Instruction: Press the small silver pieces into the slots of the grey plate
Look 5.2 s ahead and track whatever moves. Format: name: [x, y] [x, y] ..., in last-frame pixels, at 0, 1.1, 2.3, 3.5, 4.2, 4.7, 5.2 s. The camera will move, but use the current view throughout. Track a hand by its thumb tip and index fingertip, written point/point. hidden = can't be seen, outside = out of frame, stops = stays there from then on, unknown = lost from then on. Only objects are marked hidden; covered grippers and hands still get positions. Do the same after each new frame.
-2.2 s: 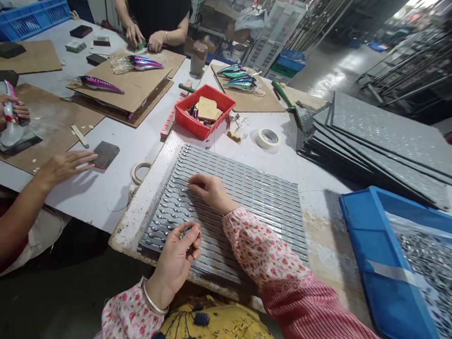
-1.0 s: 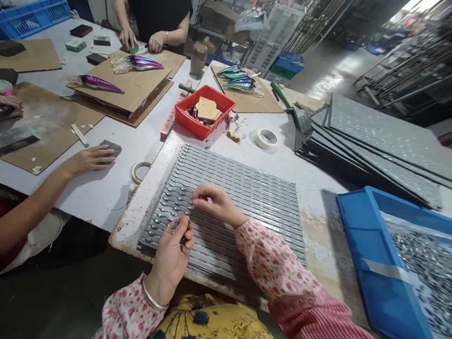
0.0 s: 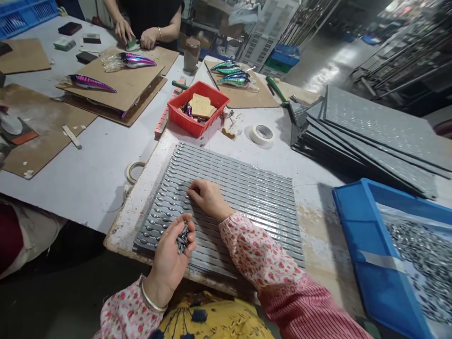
left hand: [186, 223]/[190, 217] [187, 223]/[188, 218] [177, 219]/[182, 213] [182, 221]/[186, 216] [182, 220]/[185, 215] [182, 217]/[181, 222] [183, 219]/[185, 213]
right hand: [189, 191]/[190, 193] [196, 190]/[196, 192] [184, 222]/[181, 219] [191, 181]/[187, 180] [181, 179]/[182, 180] [184, 221]/[185, 218] [200, 184]/[198, 186]

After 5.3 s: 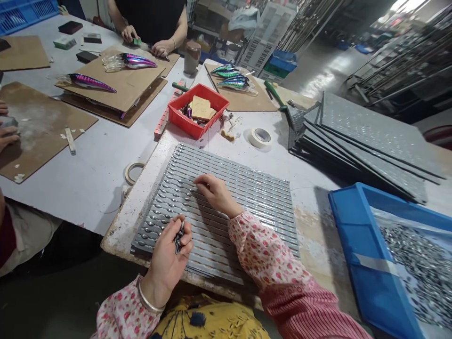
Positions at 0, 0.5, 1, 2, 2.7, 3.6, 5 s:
left hand: [182, 222]/[185, 218] [179, 221]/[186, 218] [175, 219]/[180, 211] [179, 222]/[184, 216] [182, 224]/[184, 217] [179, 216]/[178, 217] [175, 216]/[177, 205]
right hand: [197, 185]/[195, 185] [188, 184]/[190, 185] [185, 223]/[181, 218] [191, 178]/[190, 179] [182, 178]/[182, 179] [181, 222]/[181, 219] [182, 219]/[179, 216]

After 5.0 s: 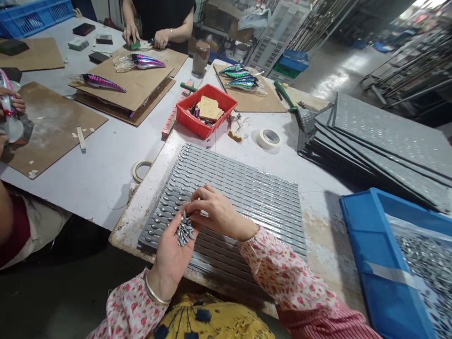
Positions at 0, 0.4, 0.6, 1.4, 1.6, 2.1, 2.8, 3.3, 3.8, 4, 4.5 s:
handful of small silver pieces: [184, 230] [182, 237] [187, 235] [191, 236] [191, 238] [191, 238] [189, 236] [187, 233] [188, 238] [186, 234] [185, 235]
left hand: [181, 214]/[183, 203] [185, 218]/[188, 211] [190, 219]/[193, 215] [194, 221]/[196, 217] [194, 222]/[196, 217] [194, 221]/[196, 217] [193, 216]/[192, 216] [190, 216]/[193, 211] [192, 216]/[195, 214] [190, 215]/[193, 209] [189, 213]/[188, 213]
right hand: [189, 216]/[186, 214] [206, 188]/[206, 190] [209, 180]/[207, 181] [198, 180]/[196, 181] [198, 179]/[197, 180] [198, 180]/[199, 180] [197, 216]/[198, 214] [200, 172]/[202, 176] [200, 173]/[203, 177] [196, 189]/[200, 192] [190, 215]/[192, 216]

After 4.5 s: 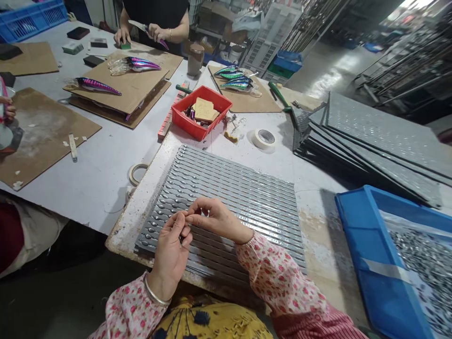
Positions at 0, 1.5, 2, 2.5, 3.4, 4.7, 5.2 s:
left hand: [185, 216]/[185, 216] [184, 213]/[184, 210] [183, 209]/[184, 207] [185, 214]/[187, 211] [184, 210]/[183, 207] [177, 207]/[181, 211] [171, 210]/[177, 216]
right hand: [186, 218]/[189, 219] [186, 168]/[188, 170] [189, 207]/[188, 208] [190, 166]/[188, 166] [188, 204]/[187, 202] [181, 185]/[184, 190] [176, 217]/[180, 222]

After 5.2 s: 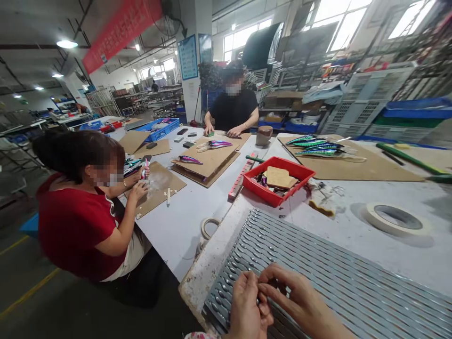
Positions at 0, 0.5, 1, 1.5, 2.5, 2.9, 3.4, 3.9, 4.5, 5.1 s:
handful of small silver pieces: hidden hidden [258, 297] [257, 293] [262, 296] [259, 293] [258, 291] [264, 294] [260, 301] [265, 315]
left hand: [253, 270]/[257, 282] [255, 277]/[257, 286] [259, 275]/[263, 279] [258, 278]/[260, 270] [263, 273]/[263, 275] [264, 271]/[264, 270] [260, 274]/[264, 269] [269, 274]/[267, 271] [259, 266]/[262, 271] [266, 282]/[268, 280]
right hand: [259, 281]/[261, 291] [262, 280]/[266, 289] [271, 218]/[273, 221] [270, 219]/[271, 221] [266, 274]/[265, 274] [267, 268]/[265, 269] [271, 217]/[269, 218] [271, 217]/[270, 217] [267, 267]/[266, 269] [274, 217]/[274, 219]

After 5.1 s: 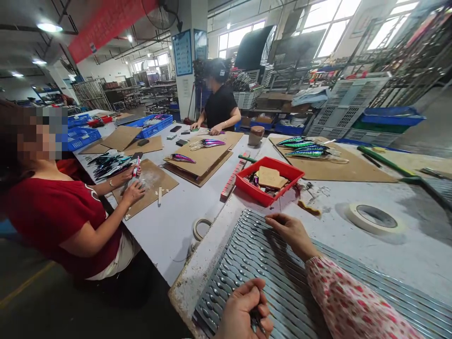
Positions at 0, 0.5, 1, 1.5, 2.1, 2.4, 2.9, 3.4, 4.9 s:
handful of small silver pieces: [256, 318] [253, 307] [252, 303] [249, 290] [255, 302] [251, 302] [260, 315] [265, 315] [265, 317]
left hand: [257, 284]/[259, 281] [256, 283]/[257, 280] [253, 276]/[254, 274] [249, 272]/[253, 266] [258, 280]/[257, 276] [256, 274]/[256, 279] [262, 284]/[257, 283] [269, 291]/[268, 288] [270, 292]/[267, 290]
right hand: [265, 217]/[264, 218] [263, 211]/[261, 211] [262, 215]/[261, 216] [264, 240]/[261, 241] [262, 209]/[261, 211] [261, 210]/[262, 210] [266, 289]/[266, 293] [280, 285]/[279, 290] [274, 241]/[271, 245]

